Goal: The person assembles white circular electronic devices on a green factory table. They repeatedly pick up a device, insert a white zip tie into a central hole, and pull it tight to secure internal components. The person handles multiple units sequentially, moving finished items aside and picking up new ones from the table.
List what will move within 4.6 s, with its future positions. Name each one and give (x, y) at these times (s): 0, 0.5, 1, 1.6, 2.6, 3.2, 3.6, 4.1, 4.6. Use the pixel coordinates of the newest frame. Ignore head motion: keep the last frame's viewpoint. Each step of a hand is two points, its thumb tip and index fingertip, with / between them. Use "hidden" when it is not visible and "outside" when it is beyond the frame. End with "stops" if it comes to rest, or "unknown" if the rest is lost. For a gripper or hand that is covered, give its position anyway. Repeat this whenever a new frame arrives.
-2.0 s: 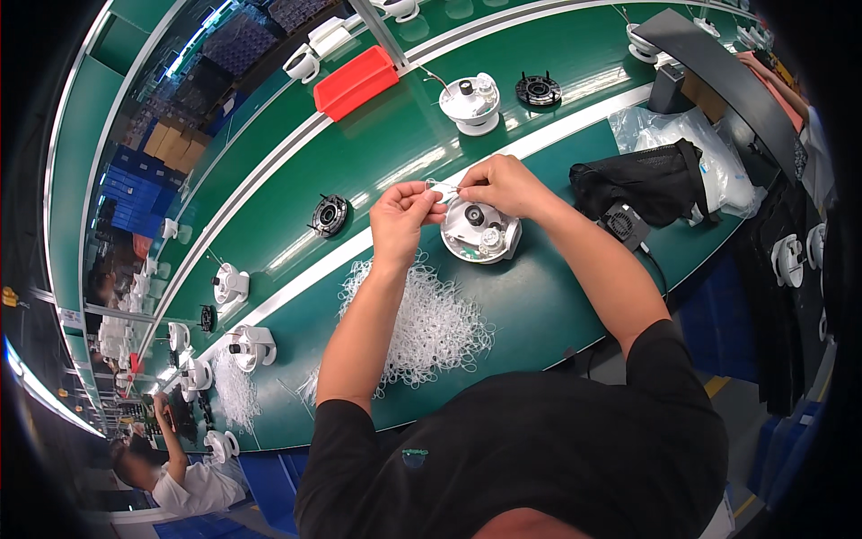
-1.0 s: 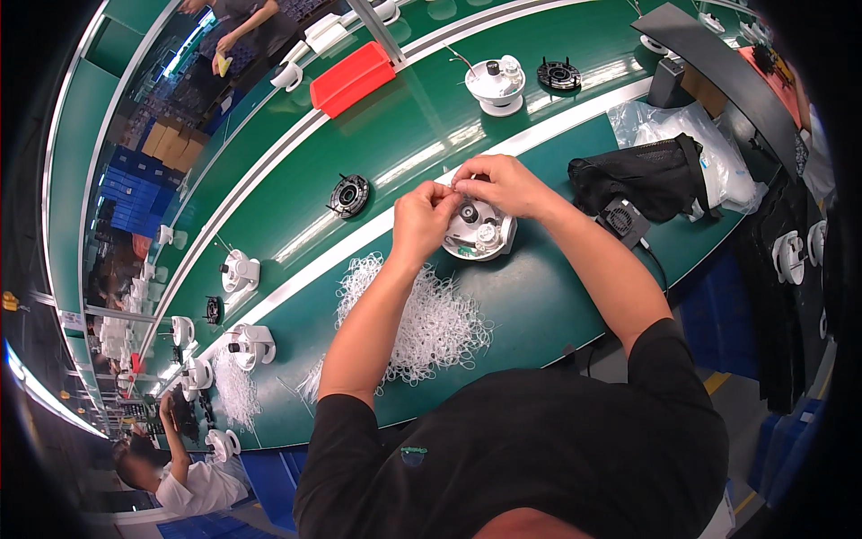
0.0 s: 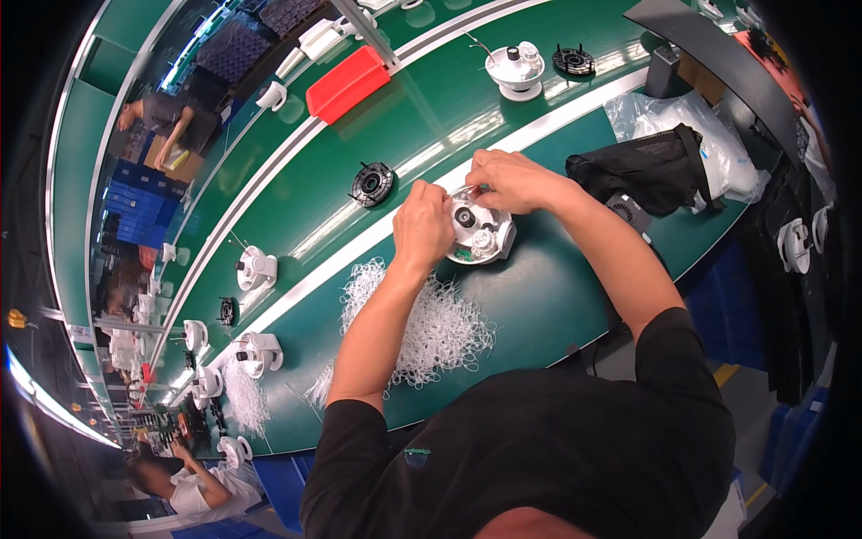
white round device: (478, 229) (480, 203) (448, 119) (589, 49) stops
white round device: (256, 268) (256, 268) (256, 268) (256, 268) (256, 268) (292, 221) (433, 222) (482, 227) (473, 222)
left hand: (449, 203)/(442, 199) (440, 196)/(446, 203) (427, 134)/(428, 144) (415, 257)/(414, 245) (303, 240)/(309, 247) (308, 228)/(316, 224) (411, 223)/(421, 222) (448, 231)/(453, 242) (419, 179)/(417, 172)
right hand: (484, 201)/(485, 194) (504, 156)/(505, 151) (503, 165)/(503, 159) (500, 166)/(501, 164) (504, 167)/(504, 166) (480, 179)/(478, 170) (455, 179)/(451, 169) (468, 165)/(461, 175) (456, 177)/(455, 180)

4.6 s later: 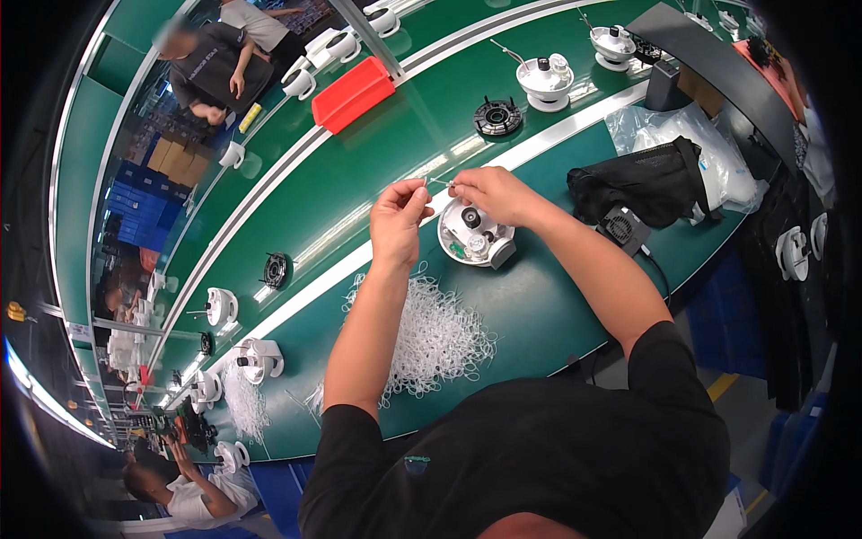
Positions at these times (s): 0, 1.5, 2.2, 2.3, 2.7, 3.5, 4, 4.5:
white round device: (475, 232) (480, 237) (474, 232) (471, 228) (387, 158) stops
left hand: (423, 190)/(421, 184) (448, 217)/(454, 210) (441, 218)/(437, 224) (439, 214)/(444, 225) (375, 163)/(385, 170) (430, 257)/(425, 253) (276, 262)/(281, 263) (272, 260)/(275, 258)
right hand: (458, 189)/(457, 192) (469, 204)/(472, 199) (493, 176)/(491, 165) (504, 171)/(502, 163) (498, 186)/(496, 181) (503, 181)/(502, 181) (509, 182)/(505, 179) (510, 175)/(505, 177)

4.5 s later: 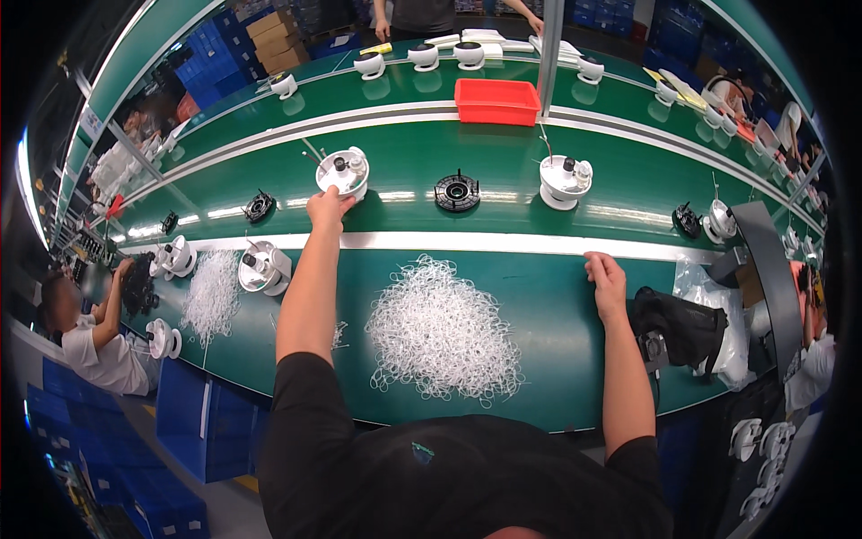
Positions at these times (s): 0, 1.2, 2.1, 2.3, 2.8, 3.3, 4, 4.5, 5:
white round device: (342, 175) (602, 310) (603, 310) (605, 310) (601, 308) (596, 310) (554, 236) (478, 202) (478, 202)
left hand: (336, 185)/(337, 186) (524, 252)/(522, 252) (547, 258)/(544, 251) (551, 263)/(546, 259) (547, 279)/(550, 275) (546, 271)/(543, 266) (521, 225)/(518, 227) (465, 196)/(461, 204) (194, 318)/(208, 320)
right hand: (593, 257)/(586, 256) (561, 258)/(554, 258) (559, 258)/(555, 258) (561, 259)/(556, 256) (576, 255)/(568, 261) (567, 284)/(568, 279) (579, 267)/(579, 264) (582, 265)/(581, 265) (592, 259)/(591, 259)

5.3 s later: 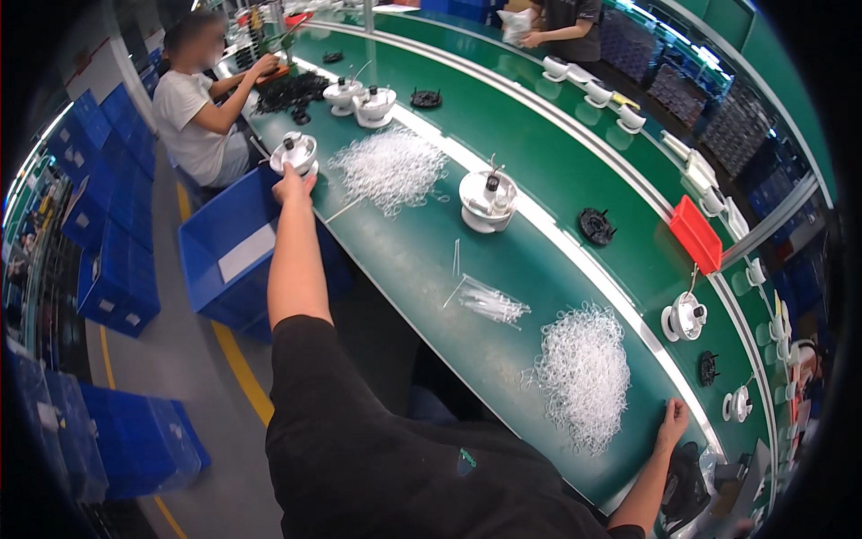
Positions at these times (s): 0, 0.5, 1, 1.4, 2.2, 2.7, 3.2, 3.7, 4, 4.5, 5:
white round device: (294, 156) (335, 132) (662, 375) (658, 438) (662, 430) stops
thin white loop tie: hidden hidden hidden hidden (612, 400) (634, 391) (657, 379) (675, 379) (674, 384) (670, 391) (660, 406)
left hand: (292, 161)/(302, 171) (328, 156)/(325, 143) (633, 357)/(639, 346) (646, 416)/(642, 415) (609, 401)/(611, 391) (634, 395)/(634, 387) (663, 372)/(660, 371) (676, 374)/(679, 367) (672, 383)/(674, 376) (667, 389)/(664, 384) (655, 408)/(657, 405)
right hand: (673, 403)/(672, 404) (699, 395)/(695, 391) (690, 375)/(682, 361) (674, 418)/(667, 413) (685, 406)/(681, 394) (683, 402)/(676, 393) (676, 396)/(667, 391) (676, 393)/(664, 395) (675, 393)/(663, 398) (676, 397)/(670, 391) (682, 401)/(671, 402)

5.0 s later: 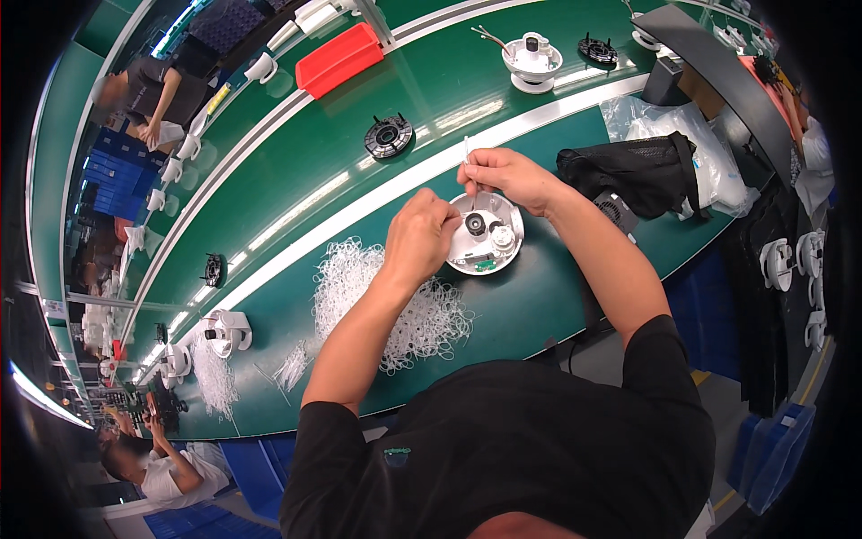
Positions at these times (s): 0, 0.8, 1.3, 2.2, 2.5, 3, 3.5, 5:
white round device: (482, 233) (480, 239) (427, 163) (323, 189) stops
white round device: hidden hidden (178, 355) (178, 355) (178, 355) (182, 354) (185, 362) (293, 326)
white round device: hidden hidden (171, 369) (171, 369) (171, 369) (169, 370) (169, 373) (248, 287)
left hand: (456, 220)/(454, 216) (446, 215)/(436, 212) (401, 175)/(407, 177) (172, 383)/(182, 379) (170, 391)/(178, 396) (180, 363)/(174, 374) (180, 367)/(183, 373) (270, 316)/(259, 307)
right hand: (464, 174)/(464, 188) (484, 208)/(480, 202) (500, 157)/(496, 159) (509, 159)/(510, 155) (539, 157)/(540, 153) (576, 171)/(577, 161) (582, 163)/(585, 160) (517, 203)/(526, 190)

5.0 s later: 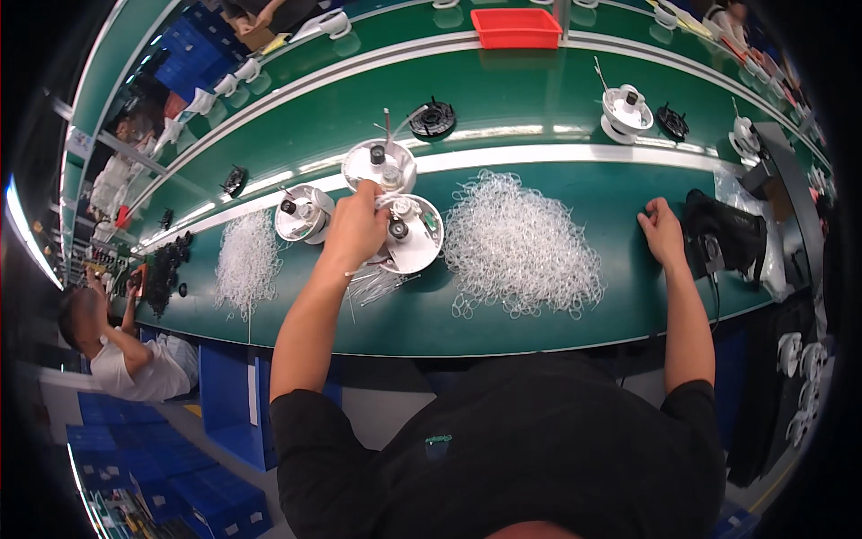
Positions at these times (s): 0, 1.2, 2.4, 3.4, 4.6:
white round device: (405, 233) (602, 194) (622, 199) (623, 200) (636, 236)
white round device: (379, 168) (397, 185) stops
thin white loop tie: hidden hidden hidden (531, 204) (613, 202)
left hand: (387, 210)/(377, 196) (576, 174)/(557, 167) (560, 225)/(553, 217) (527, 207)/(526, 199) (614, 198)/(607, 196)
right hand: (643, 215)/(652, 208) (644, 206)/(645, 179) (621, 237)/(621, 222) (634, 214)/(631, 197) (651, 183)/(640, 184)

